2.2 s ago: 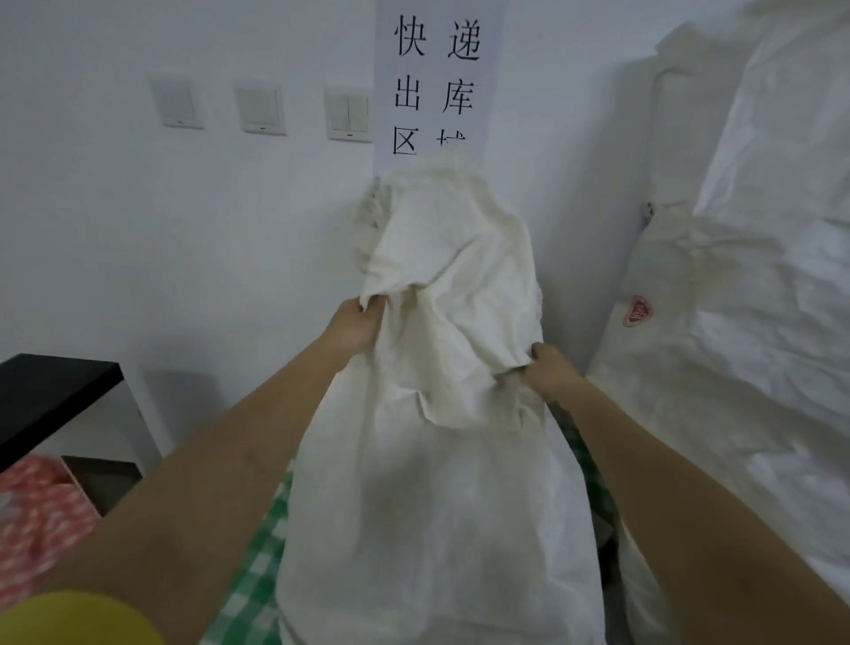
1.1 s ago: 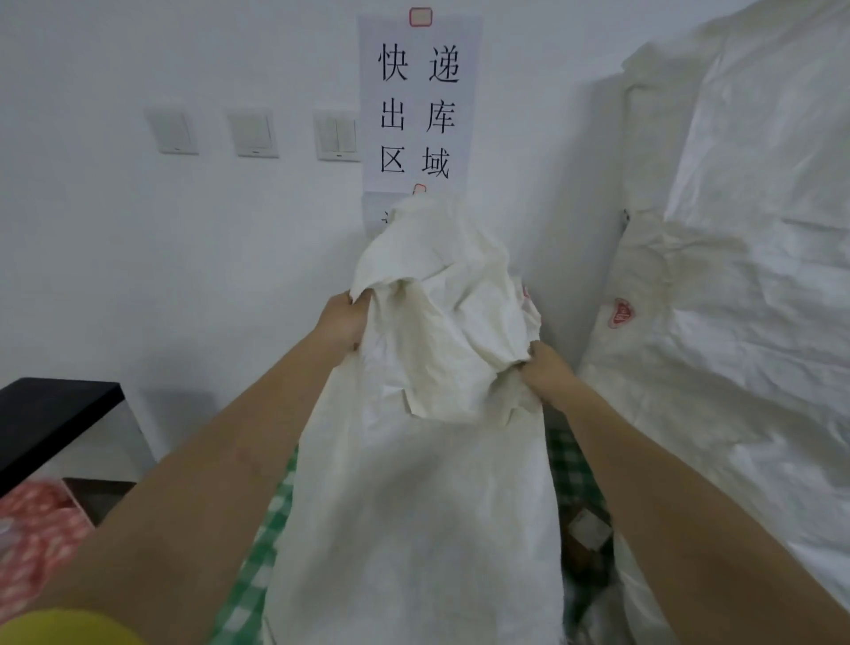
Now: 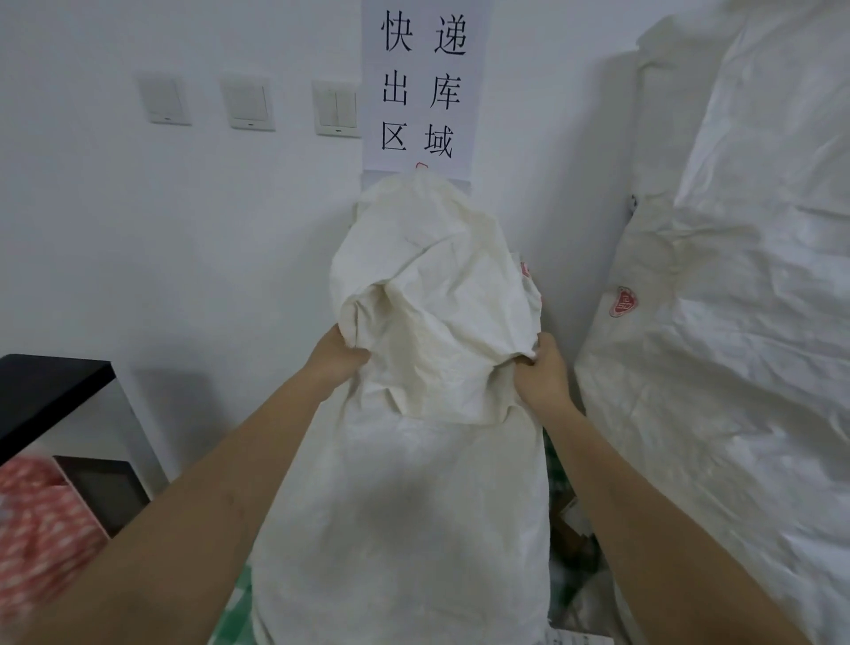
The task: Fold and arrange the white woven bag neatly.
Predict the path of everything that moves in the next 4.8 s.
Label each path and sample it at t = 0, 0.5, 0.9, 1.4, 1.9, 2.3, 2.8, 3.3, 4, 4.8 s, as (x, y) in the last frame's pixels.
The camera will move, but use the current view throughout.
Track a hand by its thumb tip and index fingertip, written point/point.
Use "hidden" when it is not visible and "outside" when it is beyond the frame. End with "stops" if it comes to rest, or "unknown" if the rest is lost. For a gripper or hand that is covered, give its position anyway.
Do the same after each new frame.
white woven bag: (418, 419) (411, 435) (420, 445) (425, 414) (423, 384) (430, 376) (441, 363) (439, 363) (421, 393) (431, 427)
left hand: (372, 352)/(362, 327) (357, 371)/(370, 359) (381, 369)/(386, 368) (368, 325)/(374, 318) (345, 294)/(350, 286) (358, 276)/(358, 275) (364, 264)/(367, 263) (356, 251)/(363, 255) (332, 297)/(330, 292) (410, 328)/(396, 328)
right hand: (525, 357)/(523, 346) (452, 411)/(508, 341) (485, 417)/(494, 425) (520, 365)/(514, 365) (512, 327)/(505, 318) (513, 328)/(513, 331) (515, 309)/(518, 311) (521, 298)/(523, 302) (484, 359)/(485, 353) (474, 374)/(493, 348)

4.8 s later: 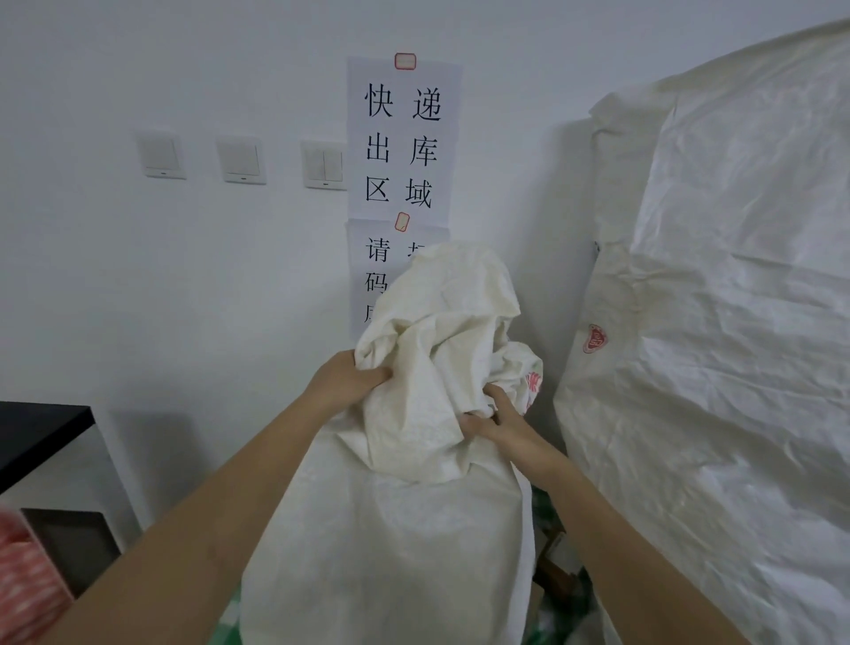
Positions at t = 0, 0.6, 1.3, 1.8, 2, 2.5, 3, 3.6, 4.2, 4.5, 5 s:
white woven bag: (412, 465) (408, 488) (404, 509) (412, 502) (416, 506) (416, 473) (416, 458) (406, 419) (422, 435) (420, 448) (410, 468)
left hand: (391, 368)/(378, 368) (398, 395)/(382, 411) (374, 445)/(361, 464) (351, 455)/(337, 441) (350, 444)/(351, 451) (354, 378)/(351, 380) (353, 383)/(350, 384) (340, 299)/(336, 307) (337, 352)/(341, 351) (352, 376)/(335, 328) (409, 385)/(355, 346)
right hand: (451, 412)/(470, 386) (429, 420)/(459, 406) (445, 448)/(472, 457) (452, 465)/(467, 446) (461, 459)/(503, 436) (457, 398)/(469, 380) (459, 407)/(469, 394) (471, 347)/(480, 338) (450, 392)/(465, 386) (446, 390)/(464, 359) (408, 425)/(393, 396)

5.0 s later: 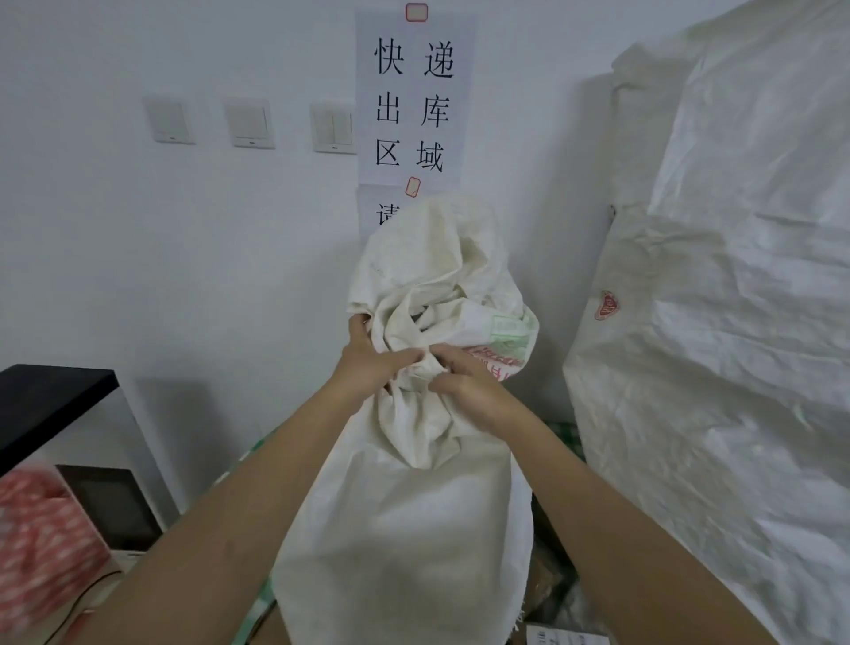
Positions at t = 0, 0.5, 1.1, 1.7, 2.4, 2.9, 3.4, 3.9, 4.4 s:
white woven bag: (422, 426) (396, 429) (386, 386) (405, 383) (408, 385) (405, 383) (412, 386) (421, 390) (422, 344)
left hand: (422, 347)/(368, 310) (332, 345)/(320, 320) (313, 314)/(294, 281) (324, 309)/(319, 280) (335, 293)/(338, 272) (333, 285)/(332, 264) (356, 269)/(351, 250) (372, 309)/(338, 282) (329, 177)/(335, 175)
right hand: (421, 385)/(406, 357) (463, 426)/(457, 371) (486, 305)/(485, 315) (488, 319)/(486, 320) (483, 340)/(470, 329) (495, 349)/(484, 345) (393, 346)/(418, 293) (454, 327)/(451, 306) (493, 227)/(480, 211)

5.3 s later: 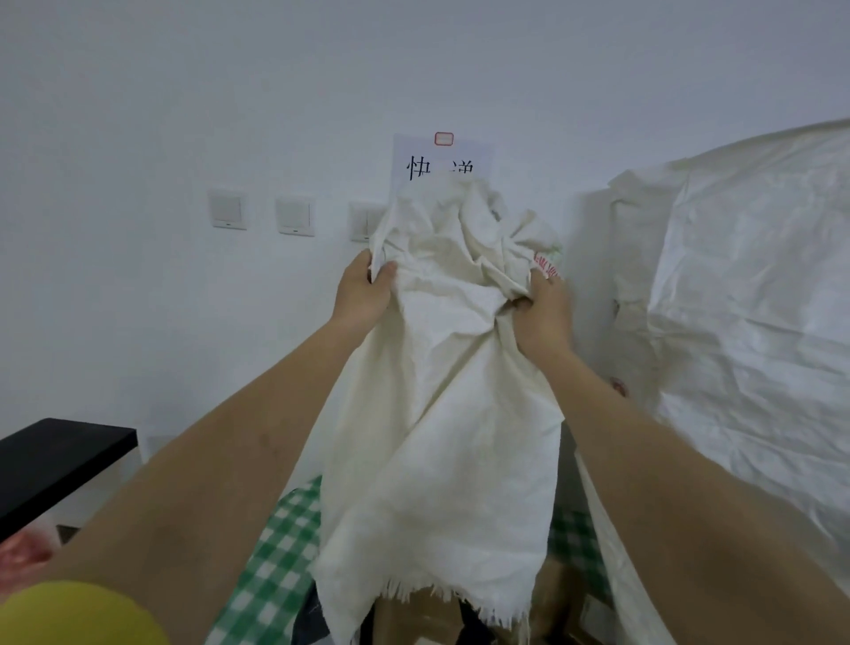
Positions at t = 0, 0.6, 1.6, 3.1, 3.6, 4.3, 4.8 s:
white woven bag: (445, 399) (447, 397) (425, 516) (433, 489) stops
left hand: (392, 256)/(395, 259) (393, 246)/(396, 243) (413, 404)/(417, 395) outside outside outside (392, 638)/outside
right hand: (531, 300)/(524, 283) (542, 292)/(535, 274) (462, 439)/(520, 385) outside outside outside outside

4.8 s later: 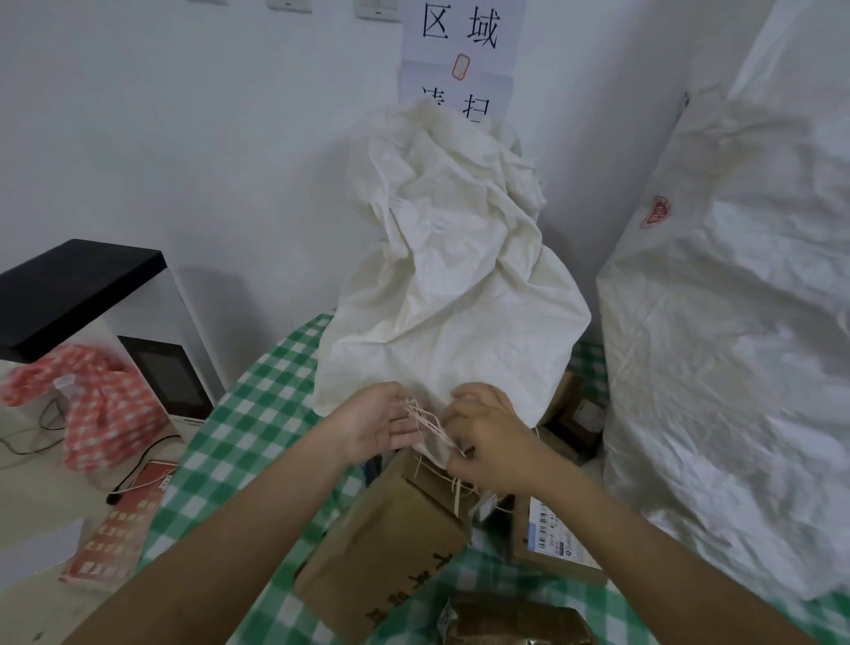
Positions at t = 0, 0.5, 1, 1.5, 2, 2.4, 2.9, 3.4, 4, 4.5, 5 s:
white woven bag: (452, 282) (452, 290) (450, 292) (444, 310) (458, 219) (489, 183) (492, 220) (472, 246) (467, 262) (463, 264) (461, 225)
left hand: (414, 400)/(430, 407) (434, 416)/(424, 405) (424, 399)/(413, 417) (424, 318)/(365, 250) (423, 181)/(431, 164) (440, 111)/(448, 98) (430, 129)/(444, 114) (435, 175)/(434, 157) (480, 156)/(475, 148) (467, 154)/(468, 136) (460, 179)/(438, 128)
right hand: (447, 454)/(454, 451) (461, 502)/(461, 489) (503, 380)/(502, 378) (483, 310)/(529, 214) (542, 176)/(536, 171) (571, 162)/(568, 152) (537, 145)/(563, 144) (547, 166)/(546, 186) (496, 163)/(498, 172) (525, 227)/(503, 246) (539, 152)/(527, 138)

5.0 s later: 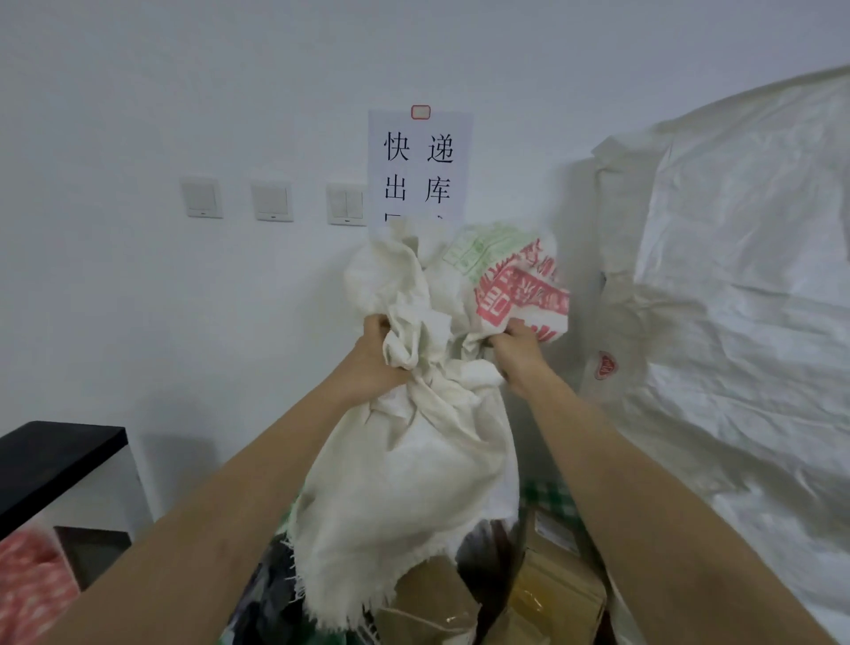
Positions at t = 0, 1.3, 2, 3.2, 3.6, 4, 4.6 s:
white woven bag: (422, 406) (436, 428) (467, 319) (473, 262) (474, 234) (459, 287) (443, 400)
left hand: (417, 368)/(394, 324) (481, 290)/(436, 270) (450, 254)/(424, 233) (446, 288)/(417, 247) (436, 278)/(381, 233) (425, 313)/(335, 225) (420, 382)/(416, 363)
right hand: (486, 336)/(473, 325) (406, 382)/(487, 279) (484, 258)/(511, 239) (495, 155)/(514, 142) (520, 119)/(536, 112) (503, 197)/(521, 192) (433, 306)/(502, 266)

